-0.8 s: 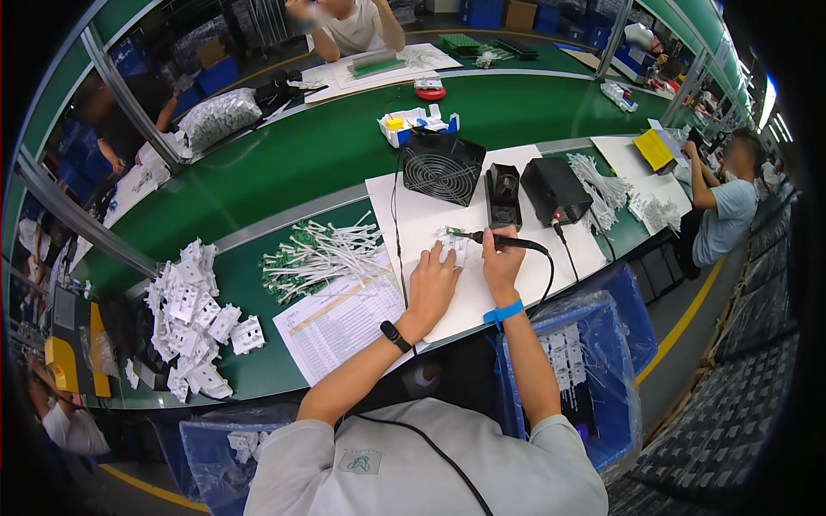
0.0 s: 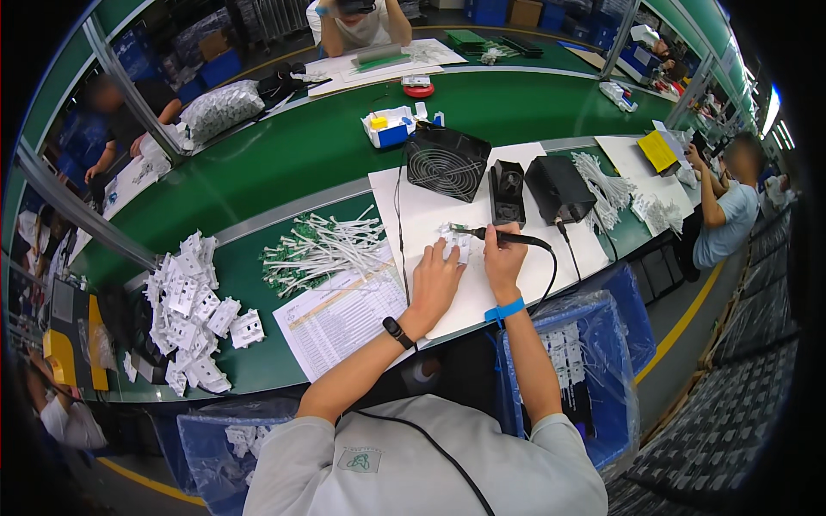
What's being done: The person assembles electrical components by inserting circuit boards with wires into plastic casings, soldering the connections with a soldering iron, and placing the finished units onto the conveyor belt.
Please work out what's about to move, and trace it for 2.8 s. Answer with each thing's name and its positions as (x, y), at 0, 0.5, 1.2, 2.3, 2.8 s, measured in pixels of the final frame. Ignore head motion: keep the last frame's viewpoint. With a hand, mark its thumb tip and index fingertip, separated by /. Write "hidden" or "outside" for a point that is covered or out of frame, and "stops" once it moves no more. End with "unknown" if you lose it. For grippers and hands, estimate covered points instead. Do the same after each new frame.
black soldering iron: (499, 236) (504, 238) (509, 237) (553, 233) (521, 205)
right hand: (486, 226)/(491, 234) (495, 228)/(498, 232) (503, 225)/(503, 231) (550, 219)/(546, 224) (509, 177)/(513, 178)

